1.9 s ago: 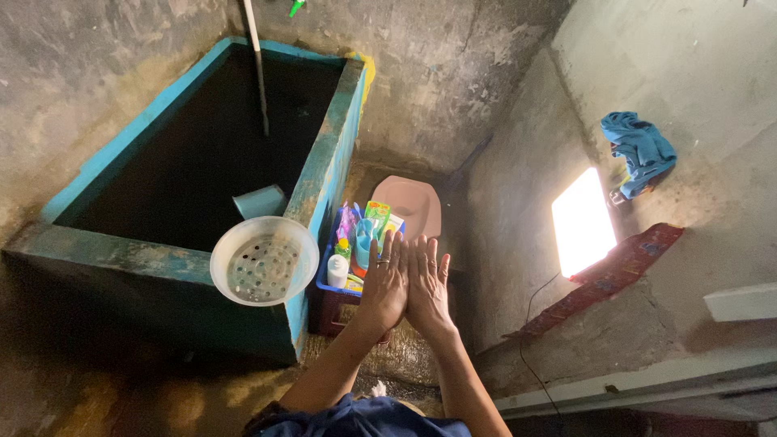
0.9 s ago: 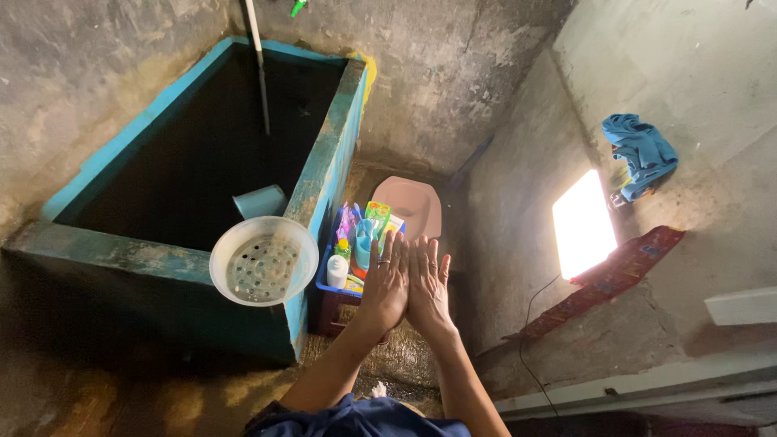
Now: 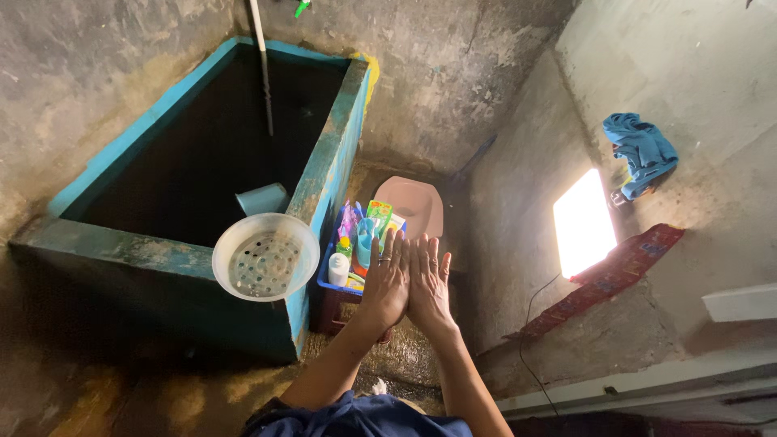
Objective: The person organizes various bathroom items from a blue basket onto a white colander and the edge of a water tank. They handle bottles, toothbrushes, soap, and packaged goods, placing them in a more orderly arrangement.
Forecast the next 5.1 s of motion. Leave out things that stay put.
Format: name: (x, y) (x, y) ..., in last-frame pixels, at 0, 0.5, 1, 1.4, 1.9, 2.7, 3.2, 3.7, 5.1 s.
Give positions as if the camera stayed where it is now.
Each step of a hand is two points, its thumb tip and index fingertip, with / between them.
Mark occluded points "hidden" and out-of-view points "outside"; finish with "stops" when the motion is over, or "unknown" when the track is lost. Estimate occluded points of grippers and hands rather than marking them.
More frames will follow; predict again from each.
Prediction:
white pump bottle: (339, 268) (339, 268) (339, 268) (339, 268) (339, 268) (345, 262) (346, 264) (353, 260) (341, 194)
left hand: (403, 275)/(405, 237) (402, 277)/(404, 242) (390, 284)/(390, 259) (370, 302)/(362, 275) (367, 303)/(351, 275) (356, 294)/(337, 263) (349, 288)/(337, 264) (360, 274)/(335, 249) (359, 200)/(329, 187)
right hand: (402, 285)/(416, 240) (408, 284)/(415, 244) (394, 290)/(392, 285) (377, 282)/(380, 280) (356, 269)/(355, 259) (337, 267)/(338, 247) (340, 260)/(340, 257) (354, 253)/(353, 244) (347, 222)/(349, 201)

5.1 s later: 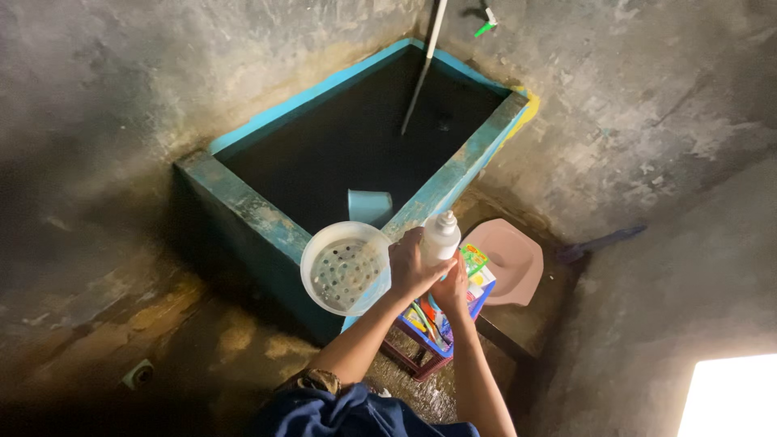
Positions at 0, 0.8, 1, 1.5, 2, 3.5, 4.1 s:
white pump bottle: (439, 240) (412, 227) (411, 227) (406, 222) (402, 228) stops
green bottle with yellow cap: (421, 282) (421, 282) (421, 282) (421, 282) (421, 282) (435, 282) (442, 280)
left hand: (454, 261)/(431, 232) (335, 237)/(335, 228) (327, 240)/(328, 234) (342, 241)/(340, 218) (443, 297)/(441, 294) (438, 308)/(418, 275) (443, 296)/(433, 279)
right hand: (431, 266)/(443, 247) (402, 247)/(414, 225) (400, 248)/(414, 225) (398, 246)/(414, 221) (442, 269)/(443, 270) (441, 275)/(442, 265) (452, 283)/(457, 262)

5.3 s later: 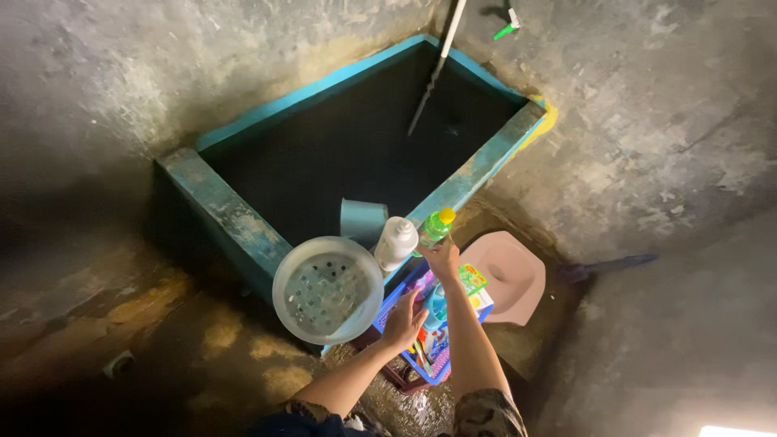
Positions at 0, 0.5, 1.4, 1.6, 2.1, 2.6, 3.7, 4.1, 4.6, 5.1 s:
green bottle with yellow cap: (435, 228) (427, 218) stops
blue toothbrush cup: (436, 306) (436, 306) (436, 306) (436, 306) (436, 306) (436, 306) (458, 289) (466, 285) (452, 287) (449, 290)
left hand: (427, 310)/(418, 287) (426, 311)/(415, 288) (427, 313)/(417, 289) (427, 317)/(421, 296) (431, 339)/(429, 321) (426, 338)/(424, 319) (455, 304)/(434, 291) (455, 303)/(437, 291) (441, 307)/(422, 293) (435, 313)/(420, 298)
right hand: (416, 244)/(431, 230) (411, 234)/(429, 222) (418, 241)/(429, 220) (444, 251)/(444, 253) (435, 317)/(449, 300) (440, 308)/(443, 311) (461, 323)/(462, 316) (474, 312)/(467, 303) (433, 337)/(432, 335) (428, 350)/(437, 342)

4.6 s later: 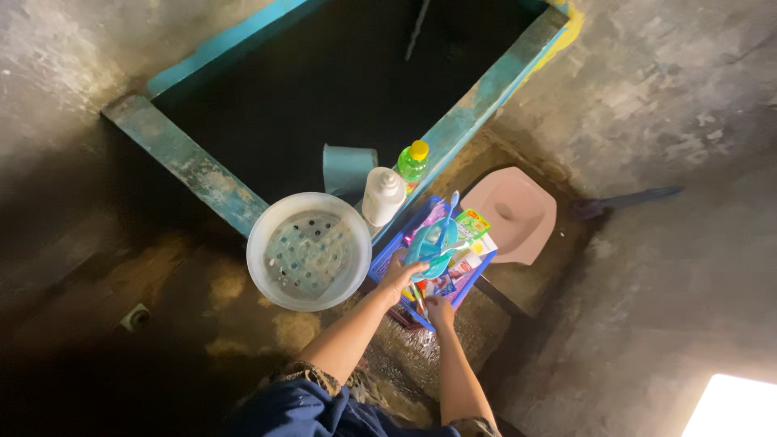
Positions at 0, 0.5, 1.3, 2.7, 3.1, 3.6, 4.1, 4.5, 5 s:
blue toothbrush cup: (431, 249) (427, 254) (425, 256) (428, 258) (432, 257) (435, 253) (443, 245) (446, 239) (472, 179)
bunch of toothbrushes: (419, 299) (419, 299) (418, 299) (479, 269) (452, 282) (445, 270) (459, 264) (459, 259) (485, 196)
left hand: (427, 265)/(409, 249) (421, 271)/(407, 255) (418, 273)/(406, 255) (425, 277)/(410, 256) (428, 278)/(413, 255) (429, 272)/(418, 253) (434, 265)/(425, 249) (437, 258)/(425, 242) (423, 256)/(422, 254)
right hand: (422, 294)/(422, 291) (418, 305)/(428, 296) (417, 304)/(426, 298) (511, 296)/(510, 288) (473, 287)/(478, 274) (449, 274)/(457, 265) (454, 279)/(465, 271) (440, 273)/(444, 265) (463, 205)/(469, 202)

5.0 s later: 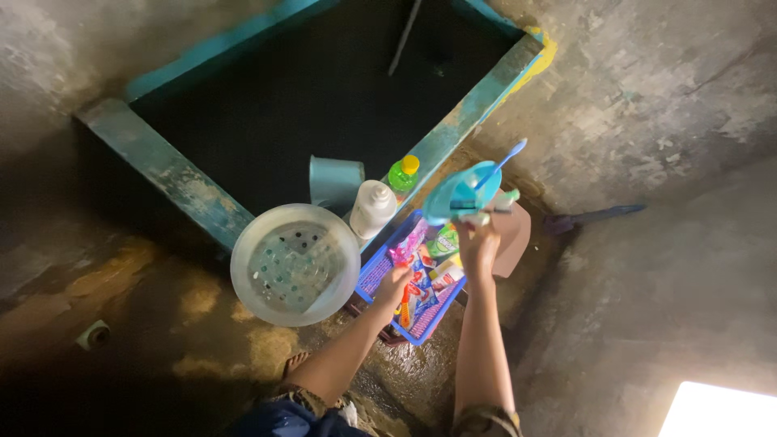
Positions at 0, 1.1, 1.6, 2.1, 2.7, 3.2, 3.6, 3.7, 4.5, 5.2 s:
blue toothbrush cup: (463, 194) (431, 149) stops
bunch of toothbrushes: (476, 211) (445, 156) stops
pink detergent bag: (408, 243) (408, 243) (408, 243) (408, 243) (403, 257) (419, 268) (427, 269) (427, 268) (411, 296) (333, 271)
left hand: (412, 270)/(410, 268) (398, 289)/(388, 277) (396, 287)/(387, 275) (399, 290)/(386, 275) (398, 293)/(387, 277) (424, 284)/(404, 253) (413, 271)/(413, 268) (413, 269)/(412, 268) (398, 280)/(399, 287) (320, 258)/(330, 272)
right hand: (455, 220)/(460, 217) (419, 184)/(421, 173) (442, 192)/(442, 179) (404, 242)/(413, 243) (414, 241)/(419, 244) (429, 257)/(430, 265) (446, 272)/(439, 276) (451, 281)/(447, 281) (432, 304)/(424, 295) (368, 284)/(358, 282)

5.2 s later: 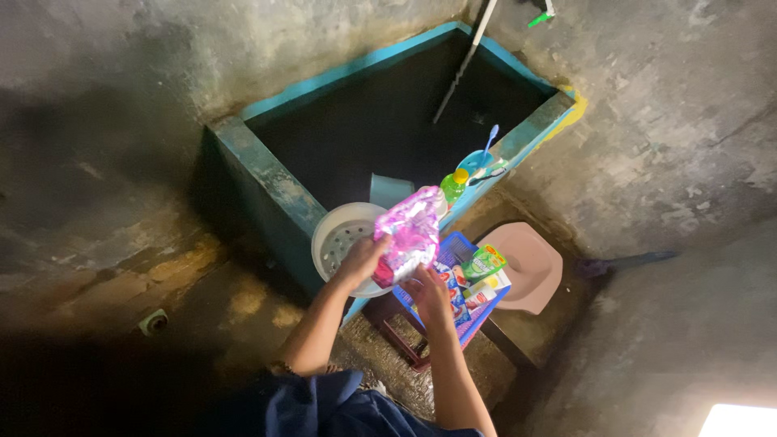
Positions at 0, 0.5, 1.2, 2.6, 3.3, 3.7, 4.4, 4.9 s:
pink detergent bag: (408, 235) (359, 215) (345, 212) (339, 217) stops
left hand: (389, 237)/(392, 254) (340, 220)/(345, 220) (325, 214)/(298, 197) (474, 285)/(468, 277) (469, 296)/(459, 276) stops
right hand: (422, 266)/(413, 266) (373, 251)/(392, 238) (353, 256)/(369, 234) (473, 284)/(467, 288) (488, 263)/(501, 254) (494, 263)/(506, 250) (495, 261)/(502, 256) (495, 262)/(493, 258)

